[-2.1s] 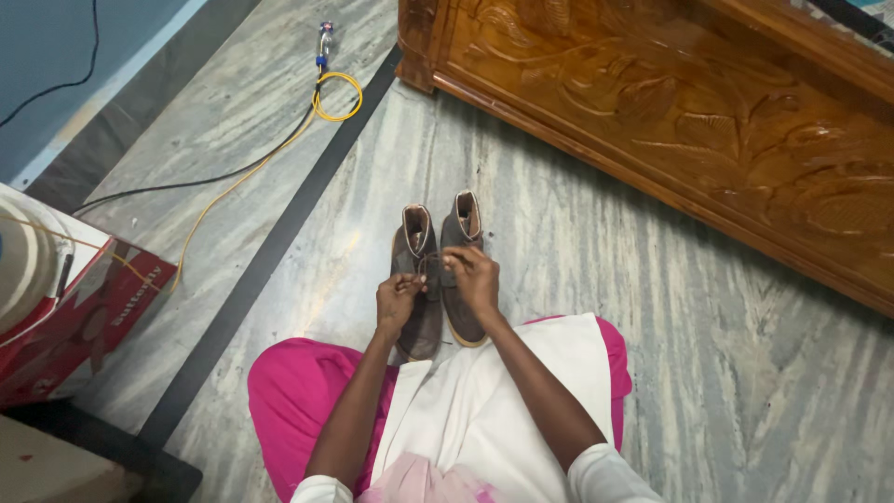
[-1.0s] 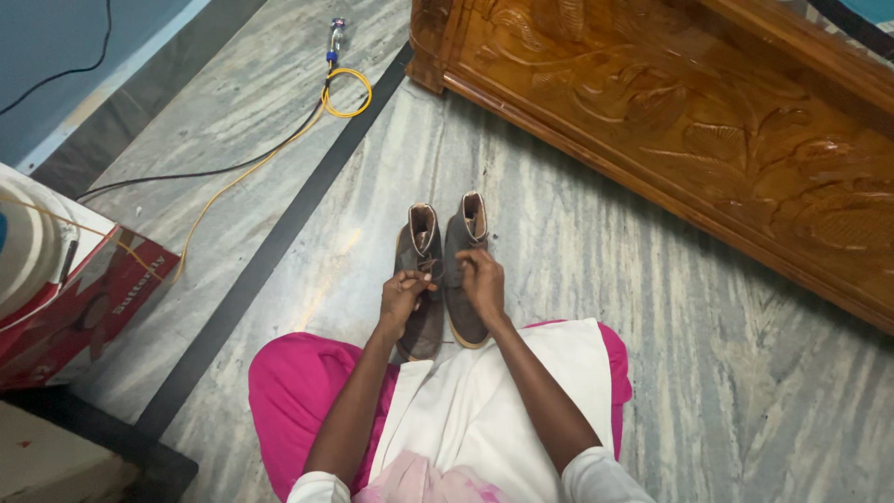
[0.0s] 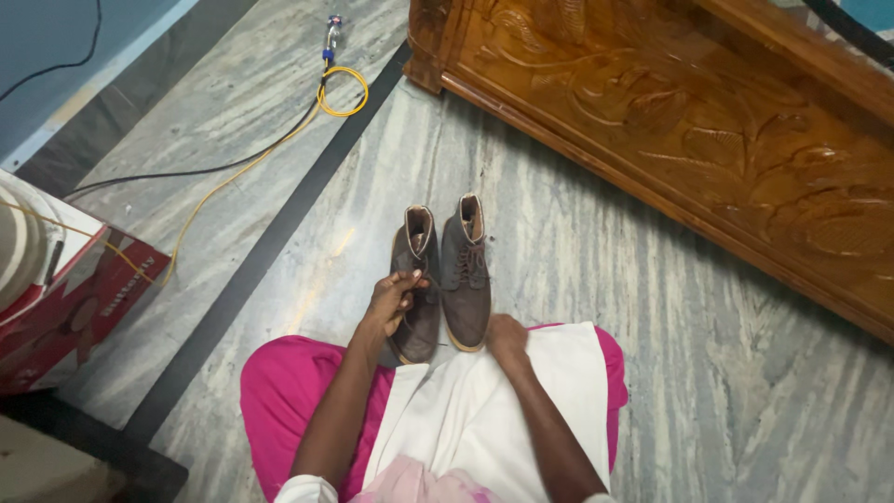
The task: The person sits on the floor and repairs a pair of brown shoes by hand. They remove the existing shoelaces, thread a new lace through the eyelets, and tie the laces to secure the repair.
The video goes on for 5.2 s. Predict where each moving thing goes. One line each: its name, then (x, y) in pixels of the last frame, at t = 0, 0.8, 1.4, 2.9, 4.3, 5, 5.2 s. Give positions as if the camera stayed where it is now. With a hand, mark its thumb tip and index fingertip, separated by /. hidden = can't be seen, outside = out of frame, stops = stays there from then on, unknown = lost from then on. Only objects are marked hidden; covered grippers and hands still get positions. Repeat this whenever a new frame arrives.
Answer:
brown shoelace: (430, 284) (423, 276) (430, 279) (417, 264) (423, 270) (423, 262) (422, 261)
left hand: (416, 272)/(416, 277) (426, 275)/(427, 279) (423, 281)/(421, 274) (379, 212)/(381, 210) (375, 252)/(385, 252) (419, 264)/(414, 251) (417, 270)/(410, 247)
right hand: (481, 322)/(486, 322) (427, 283)/(427, 267) (444, 282)/(444, 278) (448, 259)/(447, 273) (459, 252)/(453, 248) (429, 256)/(427, 249) (426, 263)/(419, 255)

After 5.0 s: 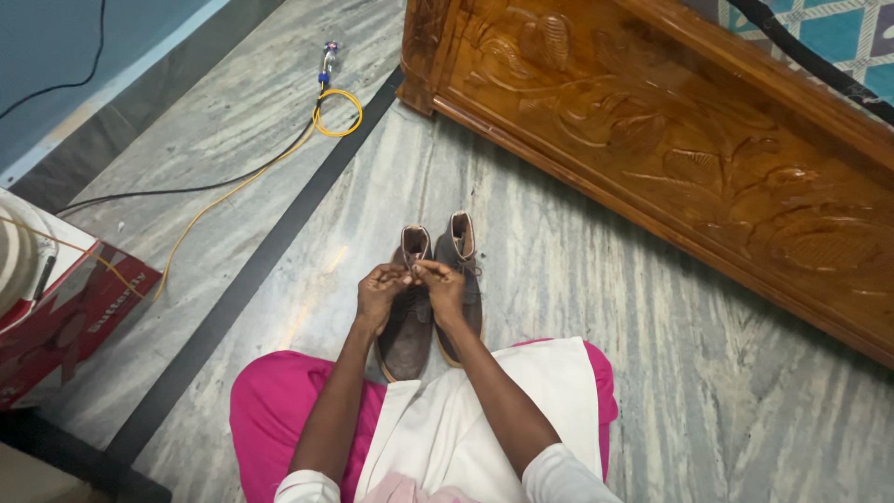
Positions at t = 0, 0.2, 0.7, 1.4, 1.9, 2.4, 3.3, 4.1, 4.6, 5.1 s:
left hand: (408, 279)/(403, 267) (406, 284)/(399, 263) (408, 280)/(403, 278) (408, 278)/(406, 279) (386, 259)/(383, 257) (375, 256)/(377, 260) (399, 274)/(397, 273) (401, 271)/(392, 271) (389, 259)/(382, 261) (390, 264)/(377, 261)
right hand: (418, 271)/(416, 264) (415, 277)/(408, 270) (427, 286)/(414, 271) (420, 293)/(412, 281) (451, 320)/(437, 309) (433, 303)/(435, 299) (411, 279)/(421, 272) (411, 288)/(414, 277) (428, 315)/(415, 303) (421, 310)/(413, 302)

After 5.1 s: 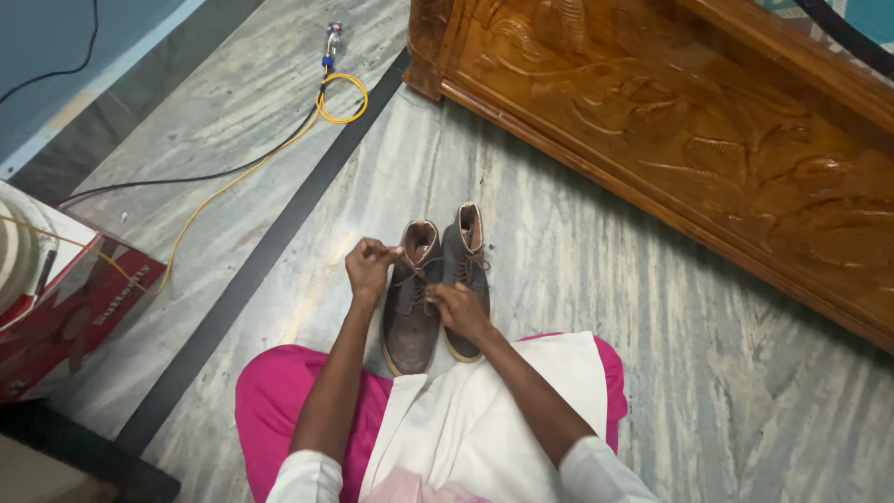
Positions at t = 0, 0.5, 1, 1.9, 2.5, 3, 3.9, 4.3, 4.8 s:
left hand: (401, 252)/(387, 249) (420, 268)/(415, 259) (429, 271)/(426, 262) (425, 264)/(425, 257) (427, 271)/(422, 265) (423, 264)/(419, 260) (413, 251)/(414, 246) (419, 261)/(414, 258) (425, 254)/(427, 249)
right hand: (432, 300)/(425, 291) (446, 259)/(450, 254) (430, 273)/(427, 264) (433, 272)/(434, 256) (437, 276)/(435, 263) (425, 280)/(432, 273) (429, 293)/(422, 281) (421, 283)/(424, 285) (423, 293)/(426, 296)

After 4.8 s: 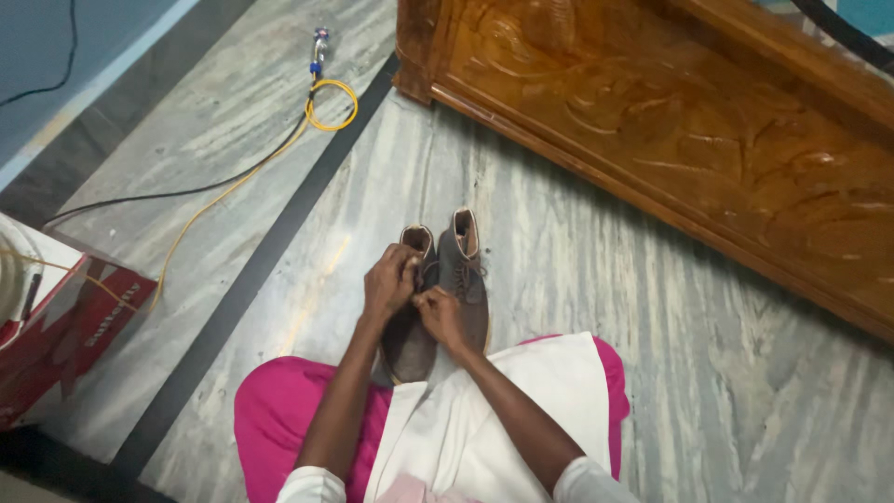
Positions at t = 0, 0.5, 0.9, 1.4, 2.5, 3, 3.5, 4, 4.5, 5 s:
brown ankle boot: (464, 284) (463, 283) (464, 294) (462, 289) (463, 306) (469, 308) (463, 306) (463, 307) (465, 311) (471, 304)
brown shoelace: (465, 272) (465, 272) (465, 272) (465, 272) (454, 286) (469, 290) (462, 292) (468, 281) (464, 281) (467, 274)
left hand: (414, 256)/(416, 251) (409, 255)/(409, 245) (413, 255)/(406, 244) (416, 306)/(379, 280) (427, 275)/(432, 269) (461, 265)/(469, 250) (449, 272)/(456, 256) (460, 264)/(457, 257) (455, 280)/(458, 263) (455, 259)/(450, 249)
right hand: (415, 296)/(419, 298) (433, 335)/(484, 286) (434, 337)/(479, 295) (452, 296)/(490, 272) (456, 286)/(455, 276) (458, 281)/(452, 278) (464, 288)/(457, 291) (472, 279)/(469, 271) (459, 268)/(460, 263) (463, 273)/(469, 256)

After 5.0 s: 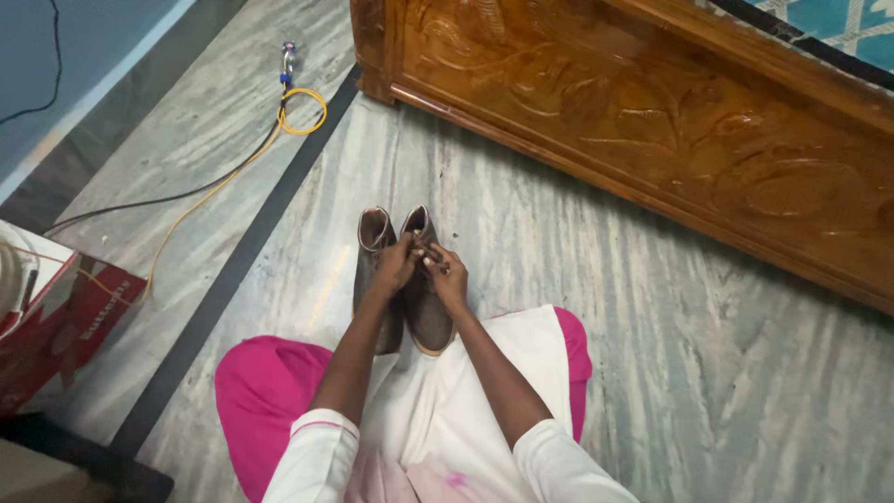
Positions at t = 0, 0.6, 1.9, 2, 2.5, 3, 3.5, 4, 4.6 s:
left hand: (420, 250)/(416, 240) (413, 259)/(416, 249) (406, 268)/(403, 259) (407, 273)/(399, 258) (425, 269)/(430, 249) (421, 254)/(424, 247) (426, 258)/(421, 246) (429, 263)/(421, 249) (418, 268)/(418, 265)
right hand: (428, 261)/(433, 246) (442, 264)/(445, 251) (430, 259)/(431, 253) (430, 260)/(431, 254) (442, 264)/(443, 248) (433, 258)/(433, 250) (436, 263)/(427, 251) (434, 261)/(433, 255) (477, 240)/(455, 240)

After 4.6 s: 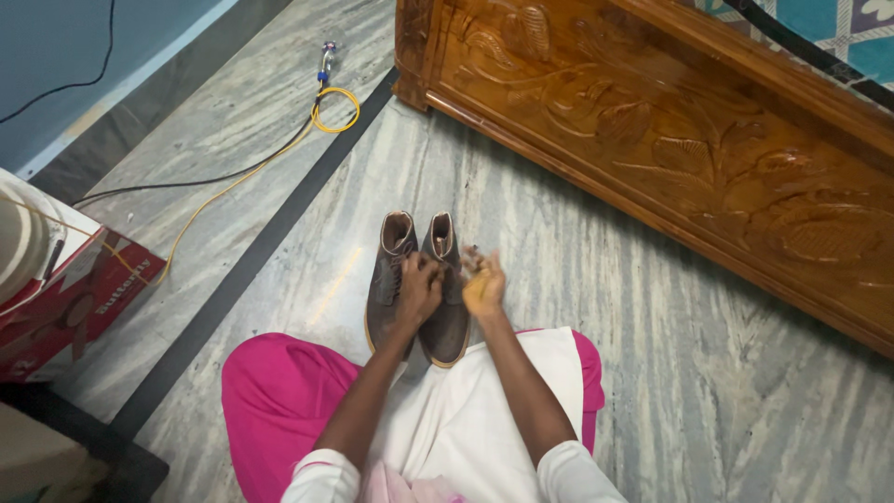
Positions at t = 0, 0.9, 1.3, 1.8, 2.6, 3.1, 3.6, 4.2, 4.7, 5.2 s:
left hand: (438, 276)/(438, 272) (439, 261)/(437, 249) (436, 258)/(437, 253) (437, 258)/(438, 251) (435, 257)/(441, 253) (440, 259)/(440, 247) (409, 277)/(416, 258) (442, 268)/(439, 259) (445, 273)/(442, 268) (425, 271)/(423, 264)
right hand: (498, 252)/(476, 250) (444, 269)/(446, 264) (445, 271)/(452, 263) (503, 251)/(479, 256) (434, 290)/(430, 295) (468, 377)/(458, 371) (453, 297)/(450, 289) (451, 267)/(440, 251) (451, 268)/(446, 258) (456, 268)/(453, 258)

